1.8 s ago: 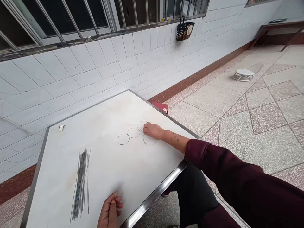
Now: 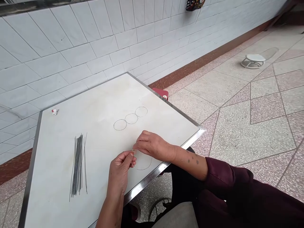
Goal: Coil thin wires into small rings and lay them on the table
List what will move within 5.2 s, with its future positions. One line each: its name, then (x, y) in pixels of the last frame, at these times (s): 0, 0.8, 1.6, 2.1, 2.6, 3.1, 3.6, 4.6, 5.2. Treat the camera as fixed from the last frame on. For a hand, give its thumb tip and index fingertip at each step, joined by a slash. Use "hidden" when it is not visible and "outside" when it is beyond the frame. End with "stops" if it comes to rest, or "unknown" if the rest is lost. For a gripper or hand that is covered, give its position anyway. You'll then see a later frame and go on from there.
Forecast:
thin silver wire loop: (142, 159) (146, 167) (149, 181) (140, 170) (132, 158) (133, 158) (131, 163) (135, 175) (132, 173)
left hand: (134, 152)/(134, 153) (137, 160)/(138, 162) (140, 176)/(138, 178) (134, 171)/(133, 172) (127, 172)/(128, 174) (128, 172)/(128, 172) (131, 174)/(135, 171) (127, 174)/(127, 175) (128, 175)/(128, 177)
right hand: (137, 149)/(135, 150) (138, 158)/(136, 159) (141, 171)/(137, 176) (138, 190)/(136, 167) (133, 174)/(133, 173) (132, 171)/(131, 171) (134, 170)/(133, 170) (134, 178)/(133, 177) (135, 176)/(135, 175)

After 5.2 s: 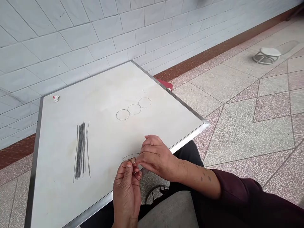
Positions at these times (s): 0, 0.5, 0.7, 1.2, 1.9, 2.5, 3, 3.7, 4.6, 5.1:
thin silver wire loop: (134, 160) (136, 164) (136, 164) (136, 160) (133, 158) (131, 157) (132, 154) (129, 156) (127, 167) (127, 175)
left hand: (131, 162)/(130, 164) (126, 162)/(132, 165) (128, 165)/(130, 165) (131, 165)/(130, 164) (133, 165)/(129, 162) (130, 165)/(128, 159) (131, 167)/(127, 158) (126, 168)/(123, 161) (122, 181)/(116, 171) (121, 191)/(118, 179)
right hand: (138, 163)/(137, 162) (140, 165)/(138, 164) (139, 166)/(138, 165) (138, 167)/(138, 165) (138, 166)/(138, 164) (134, 168)/(137, 166) (135, 167)/(138, 164) (136, 168)/(134, 166) (141, 185)/(135, 184) (144, 186)/(140, 188)

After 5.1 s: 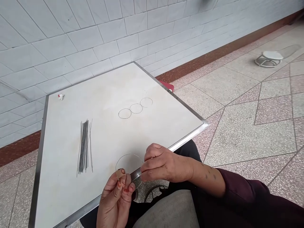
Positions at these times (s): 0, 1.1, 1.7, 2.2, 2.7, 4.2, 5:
thin silver wire loop: (130, 168) (140, 191) (141, 182) (144, 187) (144, 184) (143, 174) (144, 176)
left hand: (124, 181)/(120, 171) (132, 191)/(130, 182) (134, 191)/(130, 191) (136, 191)/(135, 187) (136, 191)/(135, 185) (130, 178)/(132, 172) (132, 179)/(133, 176)
right hand: (145, 178)/(141, 179) (147, 178)/(145, 163) (144, 168)/(143, 170) (150, 222)/(129, 168) (147, 213)/(130, 170) (143, 199)/(131, 162) (144, 207)/(131, 164)

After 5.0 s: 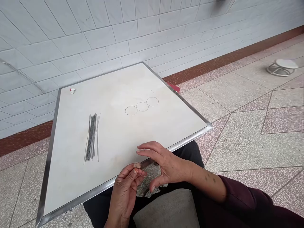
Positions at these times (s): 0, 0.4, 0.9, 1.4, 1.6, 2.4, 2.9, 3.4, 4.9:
thin silver wire loop: (148, 167) (153, 174) (153, 174) (153, 172) (153, 173) (152, 173) (151, 172) (151, 173) (135, 158)
left hand: (137, 168)/(138, 165) (143, 172)/(144, 169) (144, 173)/(141, 164) (142, 174)/(138, 162) (143, 175)/(141, 163) (144, 174)/(140, 163) (142, 175)/(140, 164) (142, 176)/(139, 164) (129, 169)/(121, 160)
right hand: (148, 192)/(138, 153) (144, 168)/(141, 168) (144, 169)/(142, 170) (144, 169)/(141, 172) (144, 170)/(143, 173) (143, 173)/(140, 172) (142, 169)/(141, 166) (143, 167)/(143, 169) (139, 174)/(134, 174)

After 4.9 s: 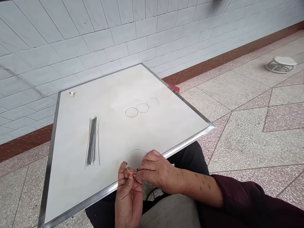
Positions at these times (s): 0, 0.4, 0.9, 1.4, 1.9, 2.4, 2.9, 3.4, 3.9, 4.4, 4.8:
thin silver wire loop: (137, 161) (136, 161) (133, 162) (135, 165) (136, 169) (141, 175) (140, 162) (142, 156) (143, 156) (142, 159) (152, 175)
left hand: (131, 173)/(123, 164) (130, 173)/(121, 163) (128, 172)/(119, 165) (128, 175)/(119, 166) (129, 175)/(121, 162) (131, 178)/(128, 165) (133, 167)/(127, 160) (136, 163)/(130, 156) (136, 163)/(132, 160) (135, 165)/(131, 157) (143, 168)/(141, 157)
right hand: (142, 179)/(136, 178) (141, 178)/(138, 177) (143, 176)/(137, 175) (146, 178)/(139, 178) (149, 174)/(145, 174) (153, 174)/(151, 176) (148, 154)/(147, 152) (148, 151)/(148, 150) (149, 150)/(149, 149) (150, 151)/(148, 146) (143, 169)/(141, 168)

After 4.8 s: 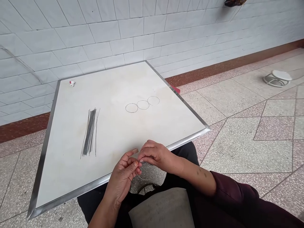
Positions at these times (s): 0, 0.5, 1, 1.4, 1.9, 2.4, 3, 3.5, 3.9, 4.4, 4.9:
thin silver wire loop: (147, 168) (147, 173) (148, 173) (149, 174) (150, 172) (150, 172) (150, 170) (149, 168) (148, 167) (147, 167) (146, 158)
left hand: (139, 161)/(137, 151) (140, 163)/(138, 152) (140, 162)/(139, 154) (142, 162)/(141, 155) (139, 163)/(141, 155) (142, 164)/(142, 153) (142, 165)/(143, 154) (139, 163)/(139, 153) (140, 163)/(139, 154) (138, 163)/(139, 154) (137, 160)/(135, 152)
right hand: (139, 162)/(137, 161) (141, 164)/(138, 164) (142, 166)/(140, 166) (142, 169)/(141, 168) (144, 163)/(144, 163) (144, 166)/(142, 165) (144, 166)/(142, 167) (143, 160)/(142, 160) (143, 160)/(141, 159) (143, 164)/(140, 158) (148, 150)/(147, 150)

